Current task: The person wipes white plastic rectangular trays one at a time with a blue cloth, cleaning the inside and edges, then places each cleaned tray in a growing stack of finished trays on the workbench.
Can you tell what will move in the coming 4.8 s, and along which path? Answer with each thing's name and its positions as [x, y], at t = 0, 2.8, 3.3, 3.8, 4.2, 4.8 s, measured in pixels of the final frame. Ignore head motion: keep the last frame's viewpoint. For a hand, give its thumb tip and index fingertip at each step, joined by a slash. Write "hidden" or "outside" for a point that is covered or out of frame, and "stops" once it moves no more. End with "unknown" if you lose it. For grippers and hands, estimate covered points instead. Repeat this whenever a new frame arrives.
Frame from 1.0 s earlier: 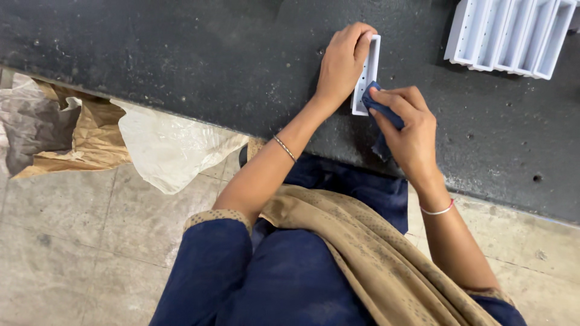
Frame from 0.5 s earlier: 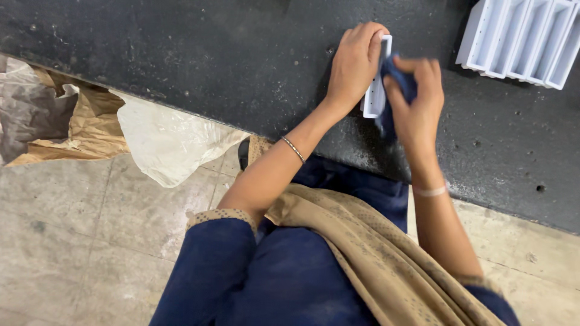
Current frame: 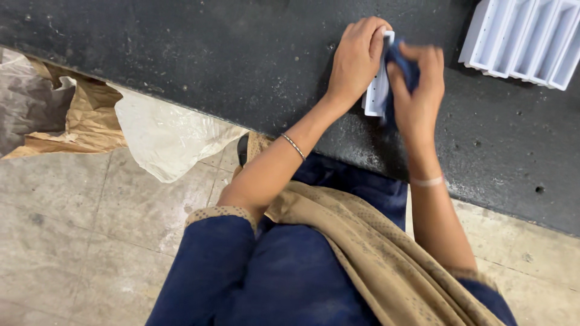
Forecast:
blue cloth: [399, 77] outside outside [575, 96] [405, 62] [407, 61]
white plastic tray: [378, 75] [363, 72] [365, 72] [379, 72] stops
left hand: [382, 28]/[384, 28] [366, 26]/[367, 18] [363, 26]/[363, 16] [382, 28]/[381, 26] stops
right hand: [393, 68]/[403, 57] outside unknown

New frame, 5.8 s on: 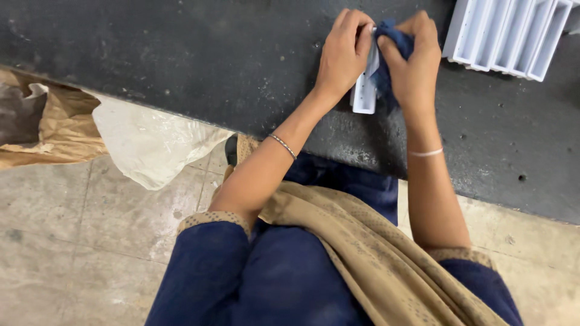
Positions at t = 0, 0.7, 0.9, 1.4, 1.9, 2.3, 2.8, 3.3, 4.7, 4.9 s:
blue cloth: [390, 54] [382, 157] [406, 136] [407, 83] [408, 73] [405, 70] [424, 136] [427, 142] [415, 124] [414, 132]
white plastic tray: [367, 72] [362, 67] [366, 70] [374, 77] [372, 78] [368, 77] [364, 78] [355, 80] [340, 27] outside
left hand: [369, 25]/[367, 22] [380, 47]/[353, 19] [364, 82]/[369, 46] [382, 87]/[380, 58] [382, 88]/[382, 61] [380, 87]/[380, 62] [369, 93]/[360, 34] [331, 99]/[330, 75] [325, 64]/[314, 10] [330, 24]/outside
right hand: [385, 41]/[402, 39] [372, 145]/[385, 140] [400, 124]/[414, 123] [400, 75]/[416, 68] [399, 67]/[415, 61] [397, 64]/[413, 58] [417, 121]/[426, 118] [420, 130]/[429, 130] [402, 117]/[410, 101] [408, 126]/[417, 112]

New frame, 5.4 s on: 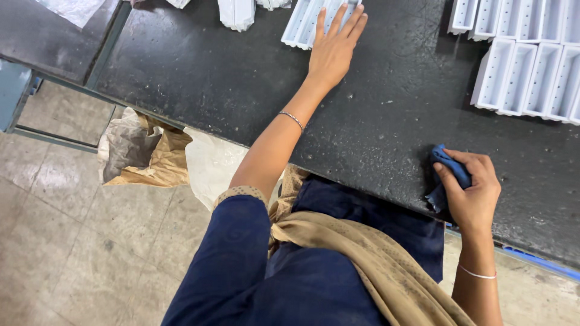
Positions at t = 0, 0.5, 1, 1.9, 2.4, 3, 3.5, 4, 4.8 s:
blue cloth: [447, 172] [446, 172] [426, 117] [393, 94] [391, 95] [380, 95] [353, 109] [360, 165] [408, 95]
white plastic tray: [349, 18] [345, 28] [346, 26] outside hidden hidden hidden hidden hidden
group of three white trays: [313, 20] [314, 15] [316, 11] outside outside outside hidden hidden hidden
white plastic tray: [493, 73] [493, 73] [493, 73] [493, 73] [493, 73] [493, 73] [491, 73] [423, 73] [381, 112]
left hand: [352, 40]/[366, 10] [352, 62]/[342, 19] [349, 56]/[345, 21] outside unknown
right hand: [439, 165]/[449, 155] [439, 165]/[449, 152] [415, 113]/[422, 96] [383, 84]/[382, 79] [380, 86]/[379, 80] [369, 88]/[370, 78] [346, 119]/[341, 106] [346, 171]/[335, 160] [399, 96]/[404, 84]

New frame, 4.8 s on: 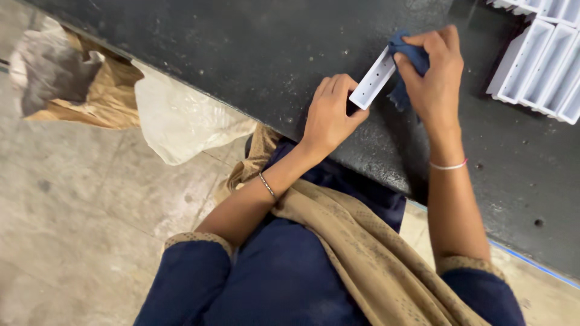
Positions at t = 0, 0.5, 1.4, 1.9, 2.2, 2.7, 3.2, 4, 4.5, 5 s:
blue cloth: [408, 62] [411, 58] [417, 41] [403, 63] [360, 99] [396, 94] [381, 81] [451, 89] [412, 89] [410, 104]
white plastic tray: [375, 78] [376, 74] [381, 75] [377, 80] [387, 70] [387, 74] [386, 75] [368, 80] stops
left hand: [363, 105]/[352, 93] [365, 105]/[355, 91] [369, 105]/[358, 91] [366, 100]/[358, 76] [361, 103]/[345, 47] [368, 104]/[349, 45] [362, 106]/[367, 71] [362, 95]/[364, 41] [388, 93]/[392, 63] [376, 89]/[390, 66]
right hand: [397, 61]/[406, 48] [406, 58]/[416, 50] [408, 42]/[418, 30] [398, 60]/[406, 50] [356, 103]/[357, 87] [389, 95]/[397, 81] [388, 83]/[392, 67] [451, 79]/[462, 72] [403, 87]/[419, 79] [400, 97]/[412, 90]

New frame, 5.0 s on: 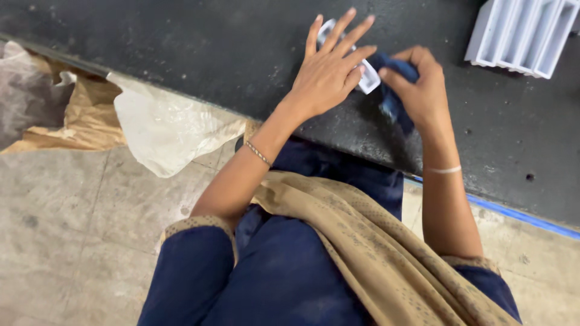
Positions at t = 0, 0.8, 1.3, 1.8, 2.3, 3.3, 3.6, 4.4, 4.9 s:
blue cloth: [395, 80] [375, 39] [364, 124] [419, 72] [398, 38] [478, 134] [469, 131] [427, 69] [399, 100]
white plastic tray: [349, 57] [356, 51] [360, 56] [374, 53] [383, 41] outside stops
white plastic tray: [492, 29] [492, 29] [492, 29] [492, 29] [492, 29] [475, 35] [408, 79] [397, 78] [405, 79]
left hand: [361, 69]/[371, 45] [348, 64]/[347, 36] [347, 58]/[351, 36] [377, 53]/[371, 28] [376, 55]/[367, 25] [446, 76]/[457, 62] [381, 117]/[384, 103] [375, 119]/[376, 89] [371, 118]/[377, 90]
right hand: [384, 73]/[395, 66] [368, 34]/[382, 26] [359, 121]/[370, 113] [412, 65]/[426, 61] [390, 37]/[403, 23] [487, 126]/[490, 127] [470, 116]/[479, 119] [418, 69]/[434, 67] [393, 105]/[407, 96]

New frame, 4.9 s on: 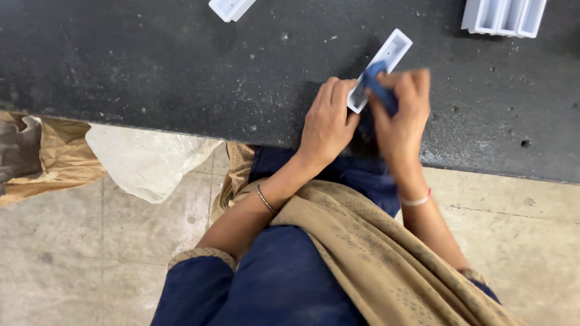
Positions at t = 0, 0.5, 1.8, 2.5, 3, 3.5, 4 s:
blue cloth: [378, 89] [435, 59] [403, 71] [403, 65] [422, 87] [378, 102] [358, 17]
white plastic tray: [379, 70] [356, 73] [353, 66] [353, 67] [352, 74] stops
left hand: [352, 111]/[352, 83] [335, 87]/[330, 44] [379, 82]/[374, 49] [377, 82]/[372, 49] [372, 81]/[376, 57] [343, 29]/[341, 10] [339, 26]/[335, 15]
right hand: [373, 94]/[386, 84] [430, 47]/[445, 42] [395, 68]/[410, 66] [395, 65]/[410, 60] [416, 74]/[429, 74] [369, 98]/[384, 88] [354, 22]/[368, 13]

